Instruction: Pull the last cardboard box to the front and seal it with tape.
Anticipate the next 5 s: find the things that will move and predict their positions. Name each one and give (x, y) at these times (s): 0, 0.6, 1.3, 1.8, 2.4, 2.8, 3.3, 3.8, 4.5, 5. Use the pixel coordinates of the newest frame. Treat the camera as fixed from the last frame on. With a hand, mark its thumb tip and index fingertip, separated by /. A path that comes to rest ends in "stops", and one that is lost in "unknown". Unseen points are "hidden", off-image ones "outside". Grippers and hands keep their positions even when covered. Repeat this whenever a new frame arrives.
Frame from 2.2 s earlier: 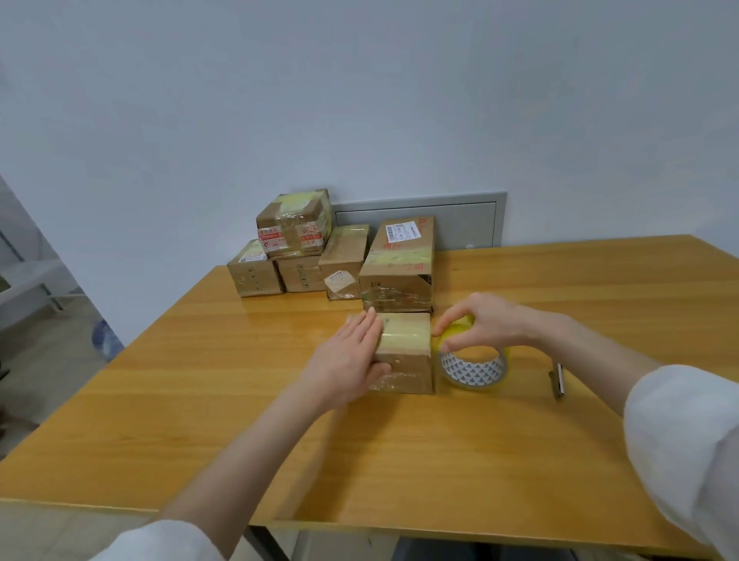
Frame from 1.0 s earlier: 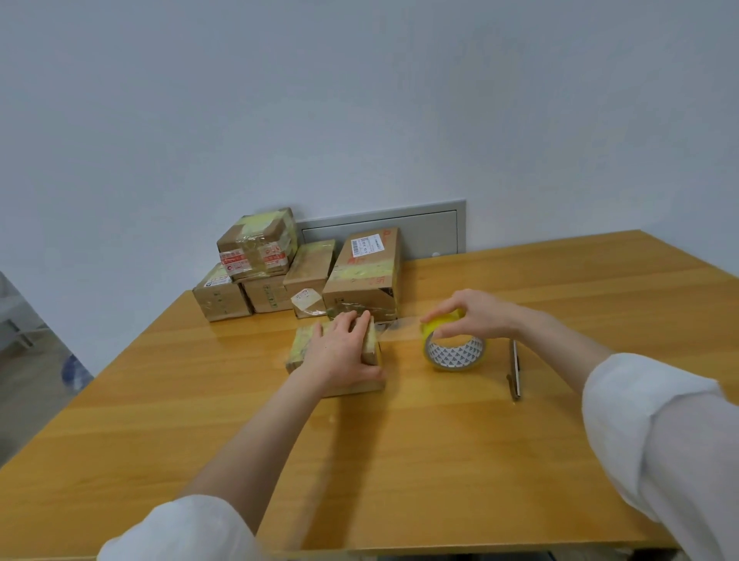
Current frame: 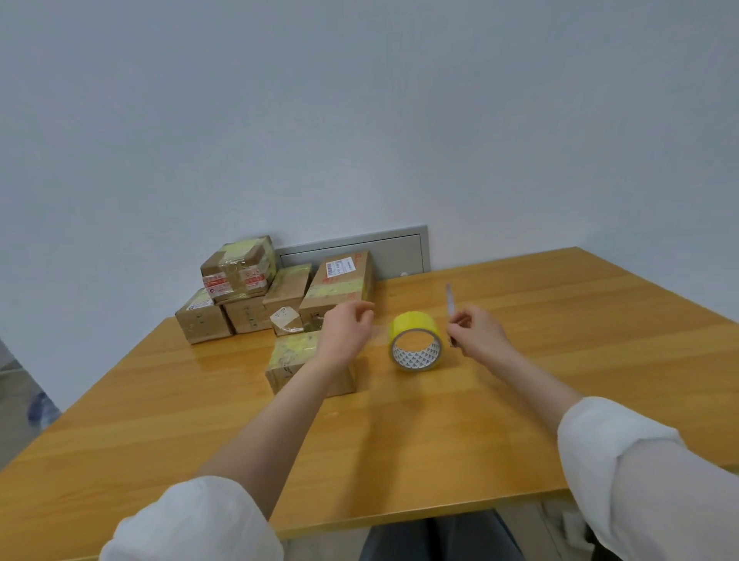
yellow tape roll: (415, 341) (415, 341) (415, 349) (424, 344) (424, 349) (420, 351) (422, 355) (423, 357) (434, 339) (445, 333)
silver utility knife: (451, 317) (361, 310) (346, 338) (344, 341) (364, 360) (359, 353) (376, 353) (381, 361) (392, 370) (385, 389)
left hand: (367, 308)/(371, 300) (356, 293)/(366, 308) (345, 322)/(348, 341) (346, 328)/(347, 345) (367, 347)/(373, 351) (358, 353)/(371, 358) (370, 359)/(375, 364) (374, 368)/(377, 381) (378, 380)/(379, 381) (432, 310)/(418, 308)
right hand: (451, 330)/(449, 325) (374, 303)/(382, 305) (381, 330)/(382, 330) (386, 328)/(398, 320) (396, 325)/(406, 328) (392, 328)/(404, 334) (395, 327)/(402, 333) (396, 328)/(401, 334) (410, 305)/(415, 314) (431, 292)/(430, 309)

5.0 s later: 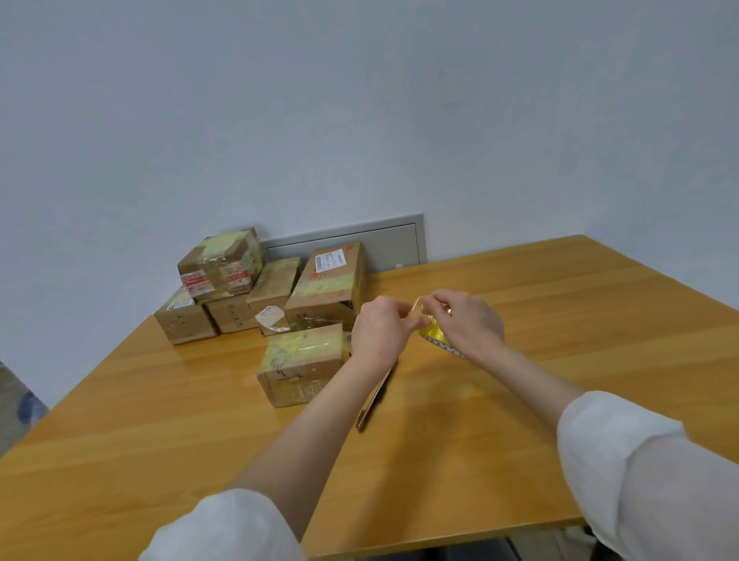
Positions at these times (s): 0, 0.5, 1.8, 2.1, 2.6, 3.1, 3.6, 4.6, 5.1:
small taped cardboard box: (304, 364) (304, 364) (304, 364) (304, 364) (307, 363) (357, 359) (354, 361) (299, 227) (323, 245)
yellow tape roll: (442, 334) (448, 330) (535, 337) stops
silver utility knife: (375, 399) (375, 399) (404, 397) (451, 393) stops
left hand: (427, 313)/(412, 310) (425, 288)/(424, 291) (401, 380)/(402, 370) (416, 346)/(418, 337) (283, 346)/(270, 332) (331, 339)/(312, 331) (342, 346)/(338, 323) (290, 228)/(288, 221) (304, 237)/(309, 240)
right hand: (426, 293)/(426, 311) (420, 313)/(435, 290) (467, 319)/(470, 296) (444, 290)/(431, 279) (320, 333)/(347, 313) (372, 327)/(395, 316) (352, 349)/(356, 319) (305, 224)/(313, 237) (325, 231)/(338, 253)

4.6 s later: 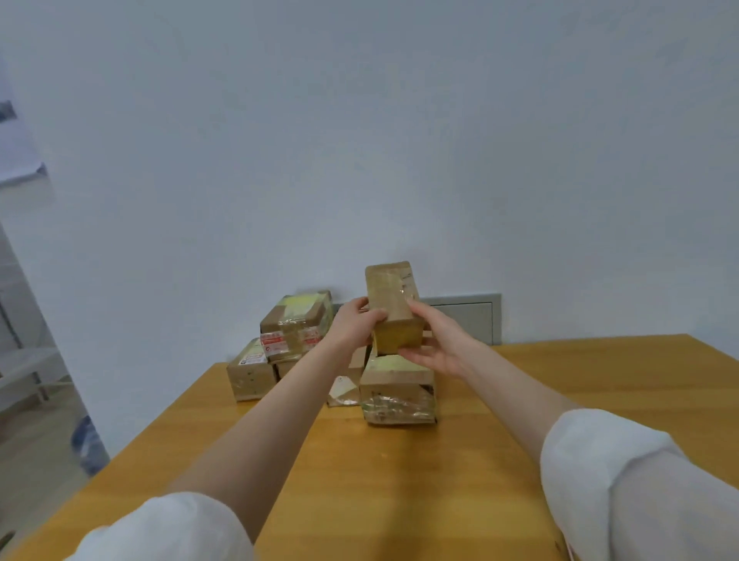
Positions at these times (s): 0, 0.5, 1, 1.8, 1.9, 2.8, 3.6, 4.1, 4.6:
small taped cardboard box: (394, 307) (402, 320) (394, 326) stops
yellow tape roll: (654, 463) (654, 463) (654, 463) (654, 463) (654, 463) (642, 459) (665, 479) stops
silver utility knife: (566, 533) (566, 533) (566, 533) (566, 533) (566, 533) (566, 533) (565, 461) (550, 452) (558, 460)
left hand: (385, 307)/(380, 297) (385, 309)/(388, 313) (361, 326)/(357, 329) (379, 361)/(368, 347) (398, 367)/(389, 352) (565, 469)/(552, 432) (554, 442)/(550, 445) (539, 434)/(558, 445) (541, 426)/(557, 440)
right hand: (401, 304)/(403, 317) (407, 306)/(414, 328) (403, 318)/(427, 340) (409, 370)/(435, 356) (416, 373)/(440, 358) (606, 481)/(634, 470) (550, 428)/(529, 455) (547, 451)/(547, 477) (550, 457)/(535, 461)

